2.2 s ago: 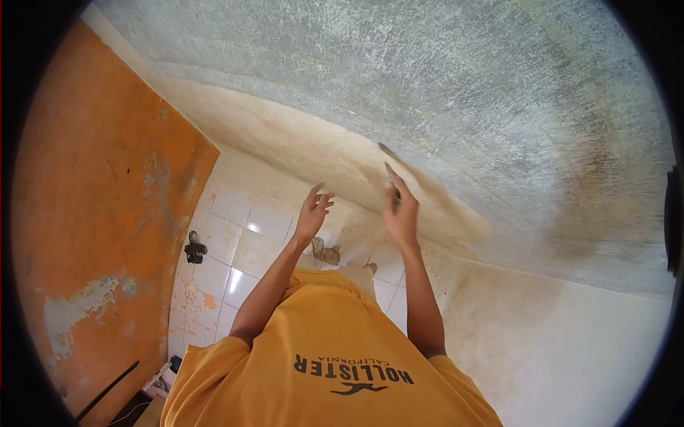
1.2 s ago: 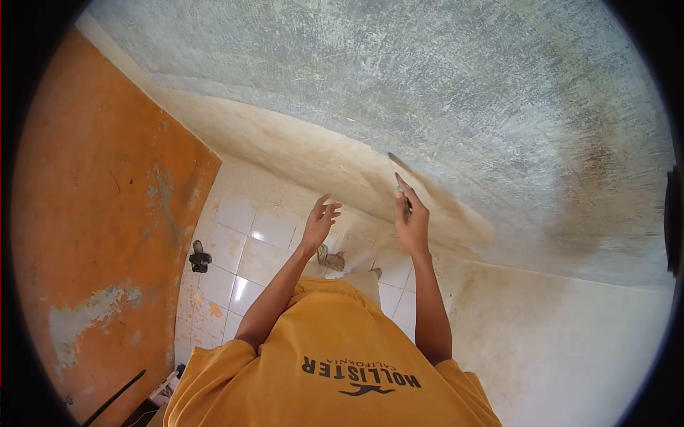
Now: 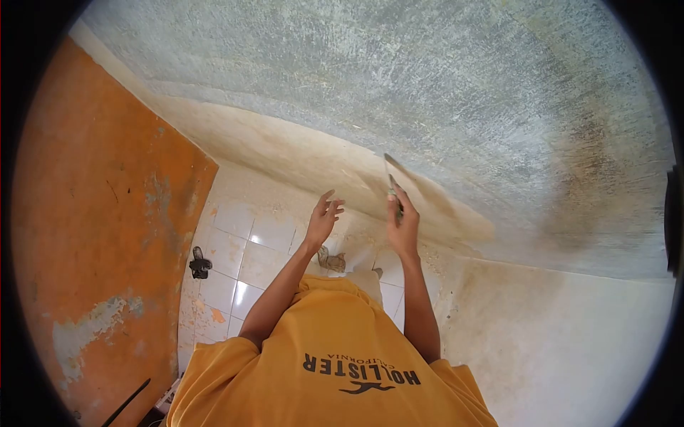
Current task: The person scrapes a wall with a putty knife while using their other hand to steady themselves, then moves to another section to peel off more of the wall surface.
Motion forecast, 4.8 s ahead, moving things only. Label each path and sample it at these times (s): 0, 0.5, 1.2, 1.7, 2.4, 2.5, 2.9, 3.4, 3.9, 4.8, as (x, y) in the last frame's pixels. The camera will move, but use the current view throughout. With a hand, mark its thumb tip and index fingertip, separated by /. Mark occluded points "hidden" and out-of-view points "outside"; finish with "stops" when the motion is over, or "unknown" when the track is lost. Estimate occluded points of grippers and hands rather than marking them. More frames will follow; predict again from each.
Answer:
putty knife with green handle: (393, 190) (383, 185) (392, 191) (365, 172) (390, 186) (382, 180) (372, 198) (380, 189) (402, 190) (387, 184)
left hand: (336, 199)/(333, 190) (331, 197)/(330, 190) (330, 196)/(328, 187) (333, 187)/(331, 178) (332, 188)/(329, 179) (333, 190)/(330, 182) (370, 197)/(364, 186) (389, 187)/(373, 174) (406, 191)/(391, 176) (390, 184)/(373, 163)
right hand: (391, 196)/(392, 181) (382, 191)/(382, 177) (392, 199)/(391, 187) (370, 179)/(368, 169) (388, 192)/(386, 182) (382, 188)/(381, 177) (383, 211)/(396, 182) (427, 217)/(429, 195) (457, 212)/(450, 191) (442, 204)/(435, 185)

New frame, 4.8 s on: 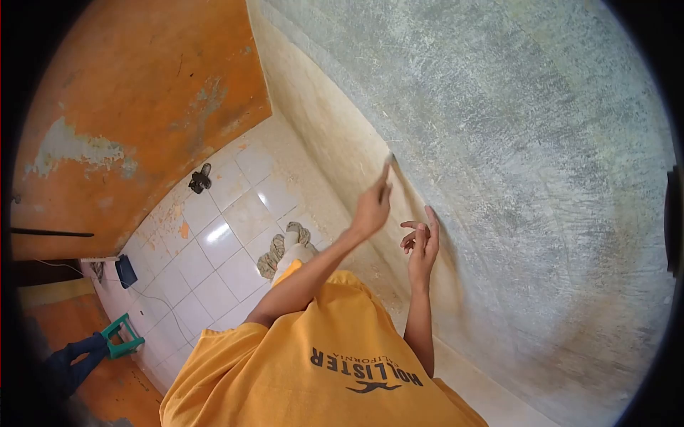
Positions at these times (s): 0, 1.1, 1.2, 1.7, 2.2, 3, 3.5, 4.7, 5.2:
putty knife with green handle: (385, 179) (387, 179) (386, 179) (373, 159) (383, 173) (384, 174) (387, 181) (383, 171) (388, 180)

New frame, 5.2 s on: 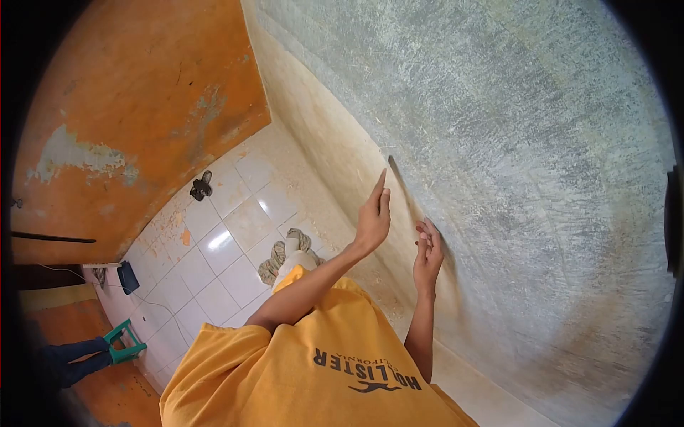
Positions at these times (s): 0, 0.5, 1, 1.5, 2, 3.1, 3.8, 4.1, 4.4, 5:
putty knife with green handle: (383, 186) (378, 179) (371, 170) (372, 172) (371, 167) (382, 183) (369, 165) (358, 150) (365, 162) (365, 160)
left hand: (384, 185)/(379, 166) (381, 184)/(377, 166) (376, 175)/(373, 160) (376, 176)/(372, 161) (376, 174)/(373, 159) (382, 185)/(380, 171) (374, 170)/(370, 159) (360, 154)/(360, 142) (366, 168)/(366, 155) (368, 168)/(366, 153)

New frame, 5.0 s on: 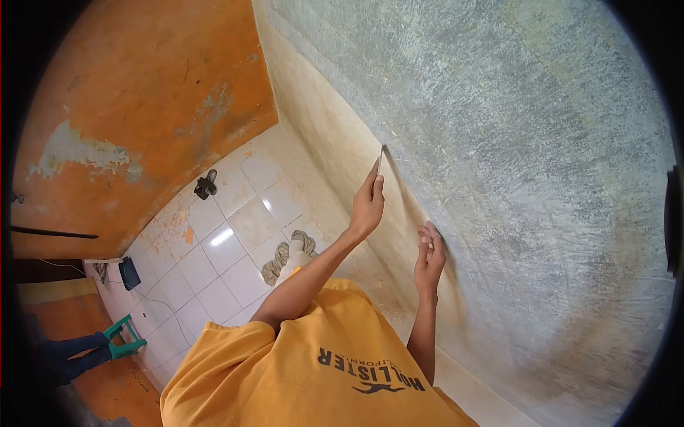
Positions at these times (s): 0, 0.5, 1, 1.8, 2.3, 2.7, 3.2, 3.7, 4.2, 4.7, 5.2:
putty knife with green handle: (378, 173) (377, 170) (384, 182) (379, 176) (376, 168) (379, 176) (374, 168) (374, 167) (374, 169) (368, 159) (377, 171)
left hand: (381, 181)/(379, 165) (379, 177)/(378, 165) (385, 186)/(384, 172) (379, 181)/(377, 165) (379, 174)/(377, 158) (381, 183)/(380, 166) (377, 173)/(374, 158) (377, 172)/(373, 155) (375, 172)/(372, 155) (370, 164)/(368, 149) (380, 179)/(377, 162)
right hand: (426, 238)/(428, 223) (424, 231)/(426, 217) (425, 233)/(427, 219) (422, 233)/(424, 219) (423, 235)/(426, 220) (421, 234)/(424, 220) (422, 233)/(425, 219) (419, 229)/(422, 215) (418, 228)/(420, 216) (417, 226)/(419, 214) (415, 223)/(417, 209)

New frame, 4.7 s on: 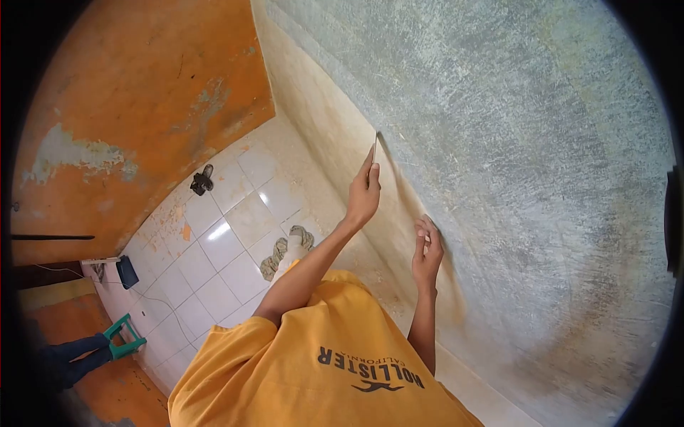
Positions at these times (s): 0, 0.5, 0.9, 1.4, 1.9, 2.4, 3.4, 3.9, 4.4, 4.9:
putty knife with green handle: (373, 161) (382, 175) (373, 160) (378, 169) (367, 150) (377, 166) (368, 156) (361, 147) (355, 135) (350, 132)
left hand: (376, 167)/(373, 150) (386, 183)/(383, 164) (377, 167)/(374, 152) (380, 171)/(377, 154) (371, 156)/(367, 141) (379, 171)/(376, 151) (373, 162)/(370, 144) (365, 156)/(363, 140) (360, 143)/(358, 131) (355, 134)/(352, 120)
right hand: (423, 231)/(425, 218) (420, 228)/(423, 213) (418, 228)/(421, 213) (417, 227)/(419, 213) (417, 229)/(419, 216) (417, 224)/(419, 211) (414, 219)/(416, 205) (411, 223)/(414, 208) (411, 218)/(414, 203) (407, 209)/(409, 195)

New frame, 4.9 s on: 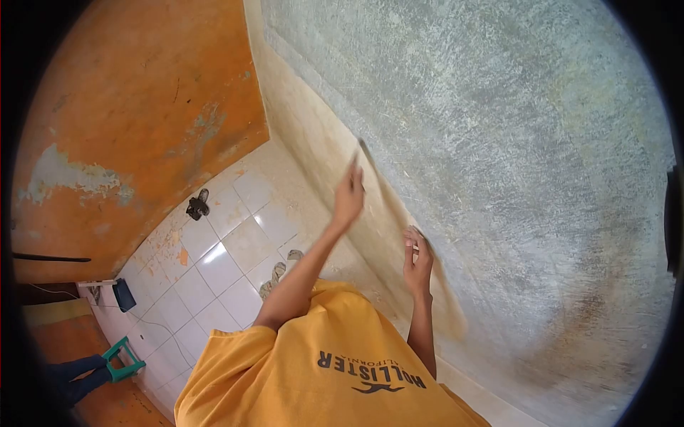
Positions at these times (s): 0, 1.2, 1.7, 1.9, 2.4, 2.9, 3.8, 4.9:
putty knife with green handle: (355, 168) (358, 170) (361, 172) (354, 163) (344, 151) (350, 164) (365, 275) (350, 364)
left hand: (360, 170)/(356, 156) (360, 174)/(357, 159) (364, 178)/(362, 166) (356, 167)/(354, 155) (349, 152)/(345, 141) (354, 168)/(352, 158) (351, 269)/(356, 259) (292, 229)/(307, 226)
right hand: (411, 240)/(412, 227) (403, 243)/(404, 230) (401, 242)/(401, 228) (400, 245)/(401, 232) (397, 234)/(398, 222) (391, 227)/(393, 215) (360, 278)/(378, 272) (353, 368)/(363, 363)

